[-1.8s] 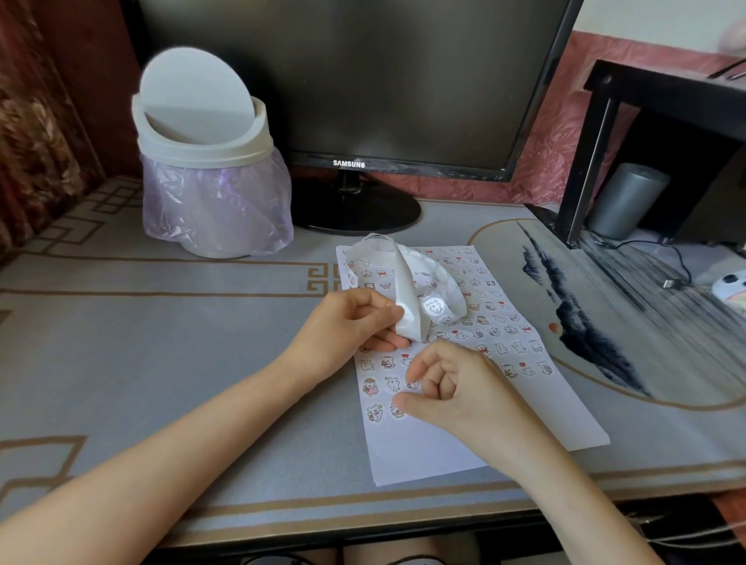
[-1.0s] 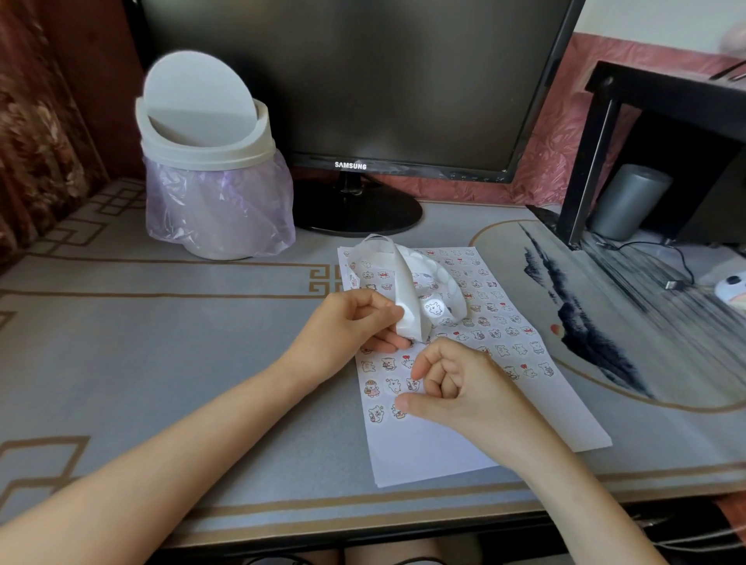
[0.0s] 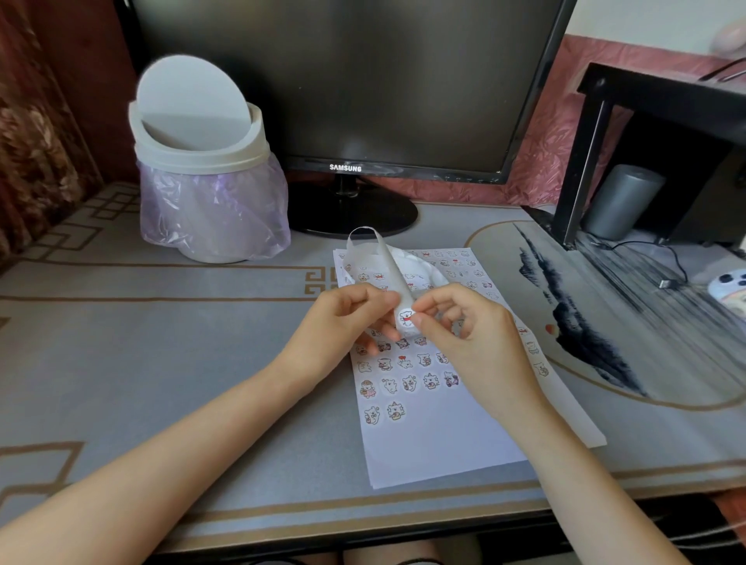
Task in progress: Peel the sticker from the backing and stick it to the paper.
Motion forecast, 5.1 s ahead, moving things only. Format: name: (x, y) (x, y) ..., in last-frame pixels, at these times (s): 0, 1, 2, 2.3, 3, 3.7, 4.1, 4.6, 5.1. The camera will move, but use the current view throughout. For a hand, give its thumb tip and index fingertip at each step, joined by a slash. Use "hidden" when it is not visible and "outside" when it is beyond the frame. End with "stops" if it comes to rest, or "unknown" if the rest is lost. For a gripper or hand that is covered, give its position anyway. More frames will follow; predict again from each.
cartoon sticker with red bow: (407, 317) (405, 322) (418, 406) stops
left hand: (397, 296)/(401, 315) (398, 308)/(401, 320) (396, 314)/(397, 325) (395, 313)/(397, 325) (397, 315)/(397, 328) (396, 315)/(397, 328) (393, 301)/(393, 316) (389, 283)/(396, 308) (402, 310)/(405, 315)
right hand: (410, 317)/(412, 310) (411, 327)/(413, 325) (410, 400)/(417, 400) (409, 400)/(418, 400) (408, 401)/(424, 392) (406, 396)/(425, 378) (420, 344)/(428, 345) (410, 314)/(413, 302) (413, 312)/(414, 303)

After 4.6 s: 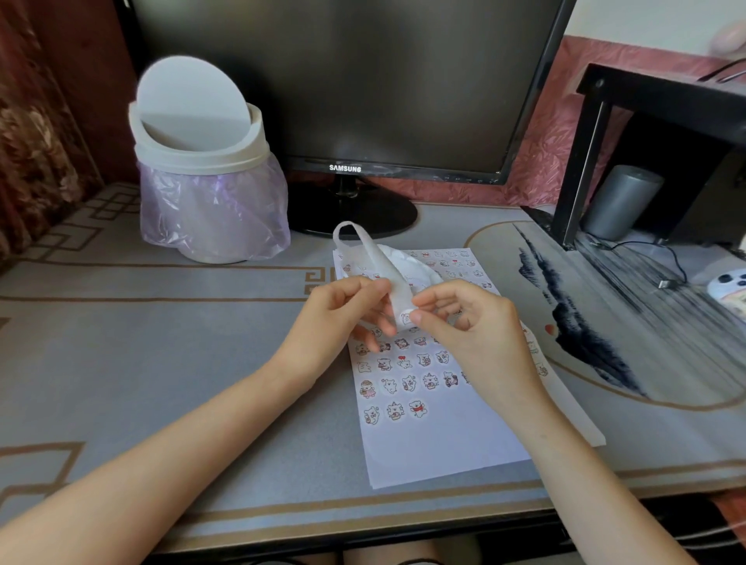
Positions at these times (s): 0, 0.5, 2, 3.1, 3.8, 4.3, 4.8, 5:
round white cartoon sticker: (408, 317) (409, 319) (438, 403) stops
left hand: (388, 283)/(396, 309) (401, 310)/(405, 315) (396, 317)/(397, 326) (399, 320)/(399, 330) (398, 320)/(400, 331) (398, 315)/(399, 327) (388, 289)/(392, 304) (386, 284)/(389, 301)
right hand: (410, 315)/(412, 303) (413, 312)/(414, 303) (430, 398)/(436, 396) (431, 397)/(438, 398) (428, 390)/(447, 378) (431, 399)/(445, 382) (413, 319)/(421, 310) (403, 315)/(411, 303)

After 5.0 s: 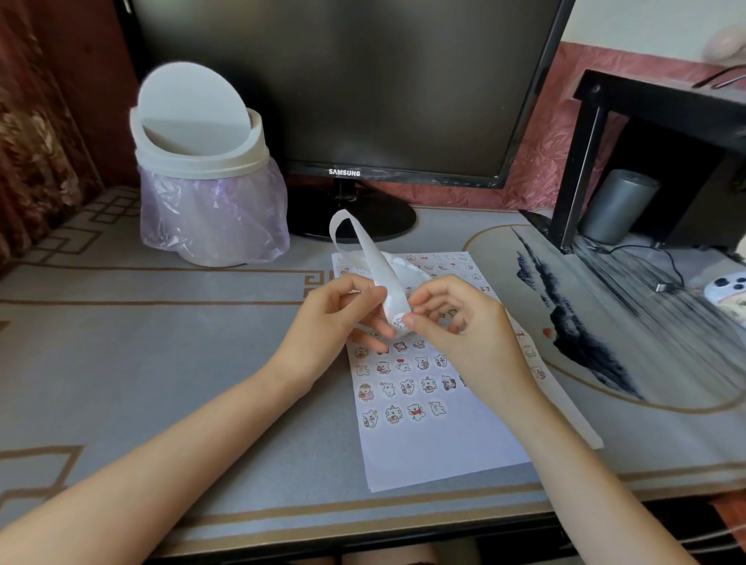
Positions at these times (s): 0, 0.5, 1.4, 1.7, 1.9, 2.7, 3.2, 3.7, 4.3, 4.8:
white sticker backing strip: (382, 269) (385, 270) (388, 278) (389, 277) (390, 277) (393, 282) (393, 283) (393, 282) (394, 282) (388, 276)
round white cartoon sticker: (401, 322) (406, 320) (406, 326) (420, 332) (438, 358) (459, 403) stops
left hand: (385, 288)/(388, 304) (399, 310)/(404, 319) (397, 313)/(403, 324) (394, 309)/(398, 323) (395, 312)/(397, 324) (396, 319)/(399, 331) (397, 320)/(398, 333) (398, 320)/(399, 334) (398, 319)/(399, 333) (391, 304)/(395, 320)
right hand: (402, 319)/(409, 306) (409, 314)/(411, 306) (409, 323)/(412, 322) (416, 331)/(421, 333) (436, 358)/(443, 356) (447, 397)/(454, 394) (443, 397)/(451, 389) (451, 388)/(463, 378) (445, 400)/(460, 380) (435, 339)/(443, 326)

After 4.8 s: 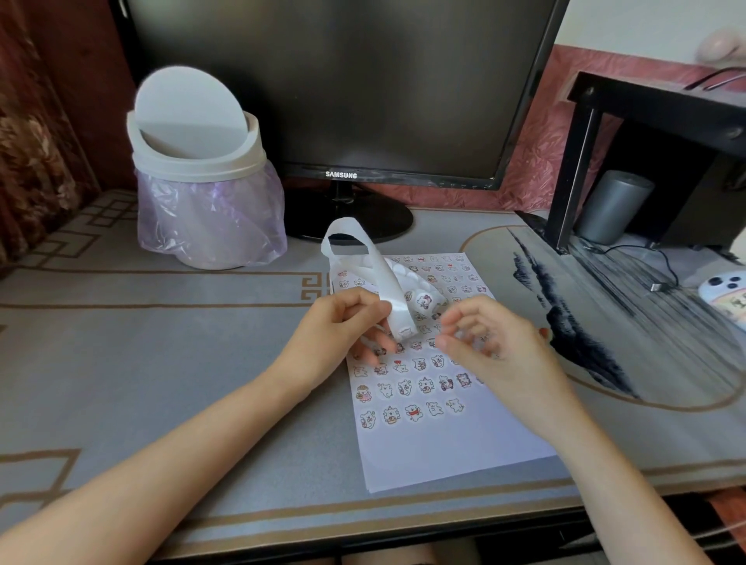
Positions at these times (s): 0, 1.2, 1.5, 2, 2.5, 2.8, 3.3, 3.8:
white sticker backing strip: (385, 277) (383, 274) (393, 277) (392, 281) (397, 288) stops
round white cartoon sticker: (406, 332) (408, 324) (409, 327) (411, 334) (472, 379) (476, 398) stops
left hand: (388, 305)/(392, 321) (400, 320)/(403, 326) (401, 321)/(406, 328) (395, 315)/(403, 323) (394, 318)/(399, 330) (396, 321)/(399, 334) stops
right hand: (432, 340)/(440, 327) (412, 321)/(408, 314) (413, 326)/(413, 322) (409, 334)/(411, 332) (465, 372)/(470, 370) (468, 394)/(473, 389) stops

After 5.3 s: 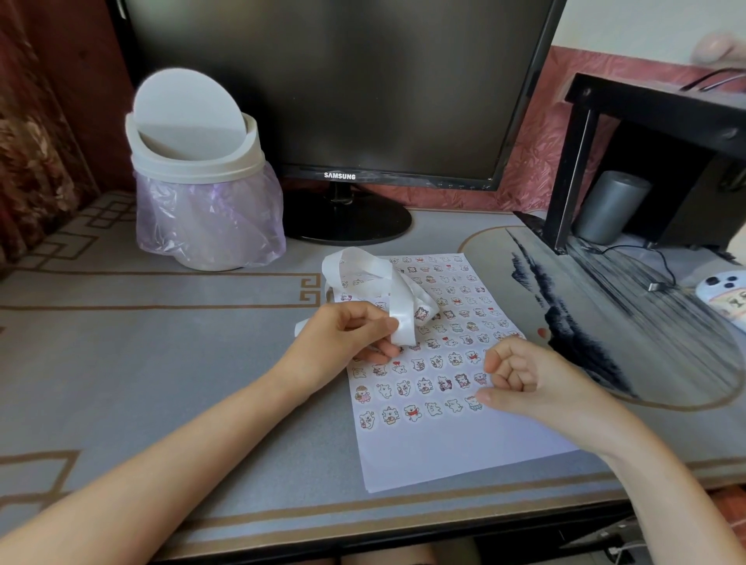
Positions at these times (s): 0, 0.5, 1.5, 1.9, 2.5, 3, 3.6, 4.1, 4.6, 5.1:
reddish cartoon sticker: hidden hidden (407, 325) (408, 326) (413, 336) (487, 368) (494, 397) stops
right hand: (472, 401)/(482, 377) (457, 360)/(465, 355) (412, 317)/(410, 311) (409, 321)/(409, 314) (411, 333)/(413, 335) (485, 361)/(487, 362) (485, 393)/(489, 391) (483, 394)/(489, 392) (481, 397)/(489, 395) (480, 400)/(493, 371)

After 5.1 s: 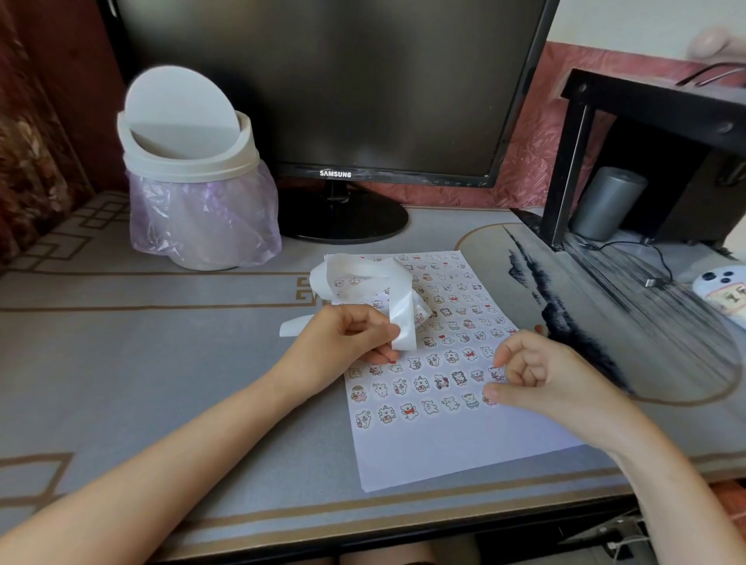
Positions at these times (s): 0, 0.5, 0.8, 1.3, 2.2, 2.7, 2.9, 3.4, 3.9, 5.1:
round white cartoon sticker: hidden hidden hidden (404, 334) (406, 327) (405, 329) (419, 339) (507, 385) (511, 393) (509, 395)
left hand: (395, 328)/(394, 342) (395, 328)/(396, 341) (395, 327)/(395, 341) (387, 305)/(390, 326) (396, 318)/(402, 326) (395, 317)/(398, 329) (394, 314)/(395, 327) (397, 328)/(396, 343) stops
right hand: (477, 398)/(490, 369) (480, 402)/(489, 375) (483, 405)/(490, 377) (413, 337)/(420, 324) (409, 323)/(406, 317) (407, 331)/(409, 328) (415, 339)/(417, 339) (496, 379)/(502, 380) (498, 386)/(502, 384) (495, 388)/(515, 371)

